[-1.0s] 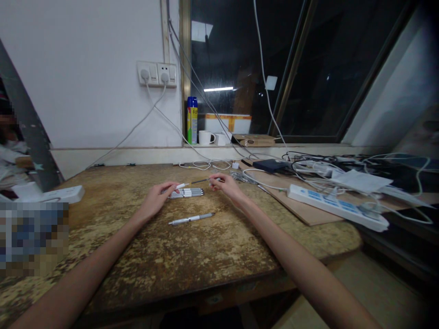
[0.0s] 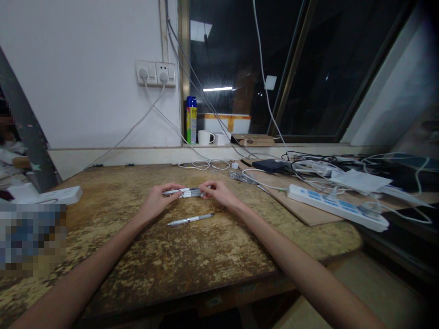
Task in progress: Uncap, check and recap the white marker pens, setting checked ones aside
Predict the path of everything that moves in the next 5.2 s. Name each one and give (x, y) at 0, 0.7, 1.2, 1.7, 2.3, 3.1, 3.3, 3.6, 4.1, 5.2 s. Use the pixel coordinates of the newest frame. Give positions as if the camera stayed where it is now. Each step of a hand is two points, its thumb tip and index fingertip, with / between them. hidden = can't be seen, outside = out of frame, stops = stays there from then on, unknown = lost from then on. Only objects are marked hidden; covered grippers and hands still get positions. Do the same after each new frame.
white and grey pen: (178, 191) (178, 191) (175, 189) (178, 190) (187, 191) (187, 191) (186, 191) (187, 191) (187, 192) (195, 187)
left hand: (183, 192)/(186, 190) (184, 191)/(185, 189) (181, 189)/(182, 187) (183, 190)/(185, 188) (187, 192)/(189, 191) (187, 194)/(188, 191) (187, 193)/(188, 190) (187, 193)/(189, 191) (187, 195)/(189, 192) (193, 193)/(194, 193)
right hand: (199, 187)/(199, 192) (205, 179)/(200, 189) (207, 179)/(205, 178) (200, 185)/(200, 182) (197, 183)/(196, 186) (199, 184)/(195, 186) (198, 186)/(195, 184) (199, 187)/(194, 185) (197, 187)/(193, 187) (197, 179)/(193, 184)

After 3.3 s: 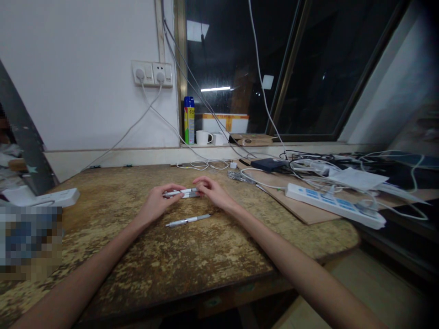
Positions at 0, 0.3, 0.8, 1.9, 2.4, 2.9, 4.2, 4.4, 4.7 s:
white and grey pen: (185, 192) (185, 192) (185, 193) (193, 187) (212, 190) (213, 186) stops
left hand: (185, 194)/(187, 191) (185, 194)/(187, 192) (185, 196)/(187, 192) (192, 194)/(193, 193) (177, 184)/(184, 189) (178, 186)/(184, 191) (181, 191)/(186, 197) stops
right hand: (197, 186)/(194, 185) (197, 188)/(193, 186) (195, 187)/(192, 188) (195, 180)/(192, 185) (218, 164)/(218, 171) (222, 164)/(221, 167) stops

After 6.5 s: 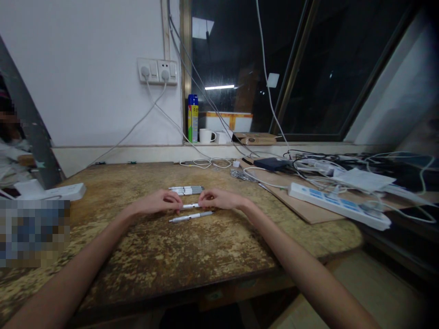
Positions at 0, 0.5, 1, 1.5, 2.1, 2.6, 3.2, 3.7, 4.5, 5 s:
left hand: (183, 207)/(182, 211) (181, 214)/(181, 218) (181, 196)/(182, 198) (177, 197)/(180, 194) (183, 194)/(183, 194) (184, 191)/(184, 194) (181, 186)/(178, 197) (182, 187)/(179, 198) stops
right hand: (198, 206)/(199, 208) (196, 213)/(197, 214) (201, 191)/(202, 200) (204, 194)/(202, 193) (202, 194)/(201, 192) (206, 197)/(201, 196) (200, 186)/(200, 189) (199, 186)/(199, 189) (195, 191)/(194, 187) (197, 188)/(197, 185)

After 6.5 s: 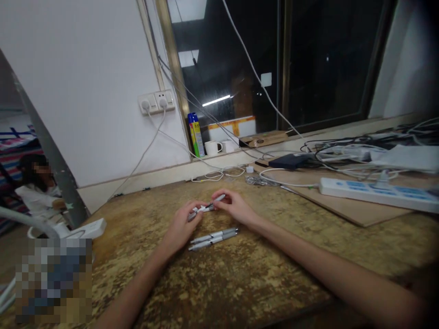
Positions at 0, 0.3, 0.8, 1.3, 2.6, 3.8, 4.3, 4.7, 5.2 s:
white and grey pen: (204, 208) (195, 210) (196, 213) (194, 211) (185, 207) (189, 207) (191, 208) (193, 211) (194, 210)
left hand: (204, 213)/(209, 208) (201, 211)/(205, 208) (203, 213)/(207, 210) (201, 212)/(205, 205) (191, 207)/(193, 202) (194, 207)/(198, 205) (195, 208)/(200, 205) (200, 210)/(204, 206) (200, 210)/(203, 206)
right hand: (213, 204)/(213, 200) (218, 200)/(218, 197) (217, 200)/(217, 205) (215, 201)/(218, 209) (222, 191)/(225, 198) (227, 186)/(233, 203) (223, 189)/(229, 206) (215, 203)/(215, 206) (217, 198)/(217, 205)

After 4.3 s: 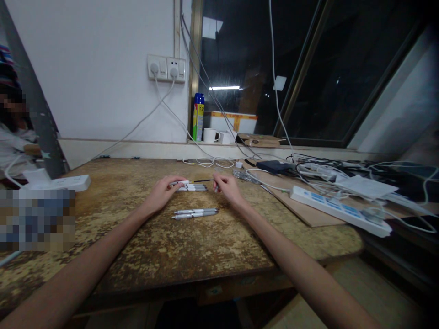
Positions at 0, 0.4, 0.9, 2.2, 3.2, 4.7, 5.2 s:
white and grey pen: (180, 183) (182, 186) (182, 185) (181, 183) (189, 185) stops
left hand: (184, 184)/(188, 183) (188, 186)/(192, 184) (188, 186)/(191, 184) (186, 184)/(190, 182) (189, 186)/(193, 184) (193, 191)/(195, 188) (192, 189)/(195, 188)
right hand: (213, 173)/(214, 189) (203, 183)/(202, 186) (206, 179)/(204, 186) (209, 177)/(208, 176) (201, 186)/(198, 183) stops

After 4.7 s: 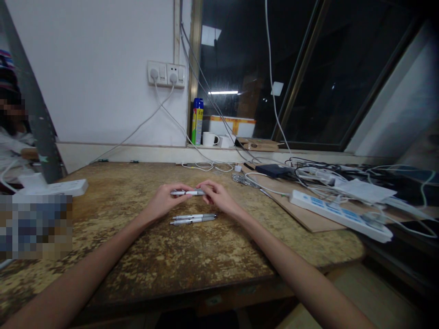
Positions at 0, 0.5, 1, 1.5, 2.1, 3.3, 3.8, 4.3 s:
white and grey pen: (189, 193) (190, 193) (184, 187) (196, 174) (209, 180) (210, 179) (195, 177) (189, 185)
left hand: (192, 195)/(194, 192) (192, 193)/(194, 192) (189, 184)/(190, 188) (179, 176)/(185, 183) (177, 183)/(183, 190) (178, 184)/(184, 192) (183, 180)/(186, 179) (182, 183)/(181, 185)
right hand: (201, 187)/(196, 188) (200, 189)/(196, 189) (193, 189)/(189, 186) (200, 156)/(197, 167) (222, 161)/(217, 168) (225, 161)/(219, 166) (194, 176)/(194, 175) (200, 182)/(200, 187)

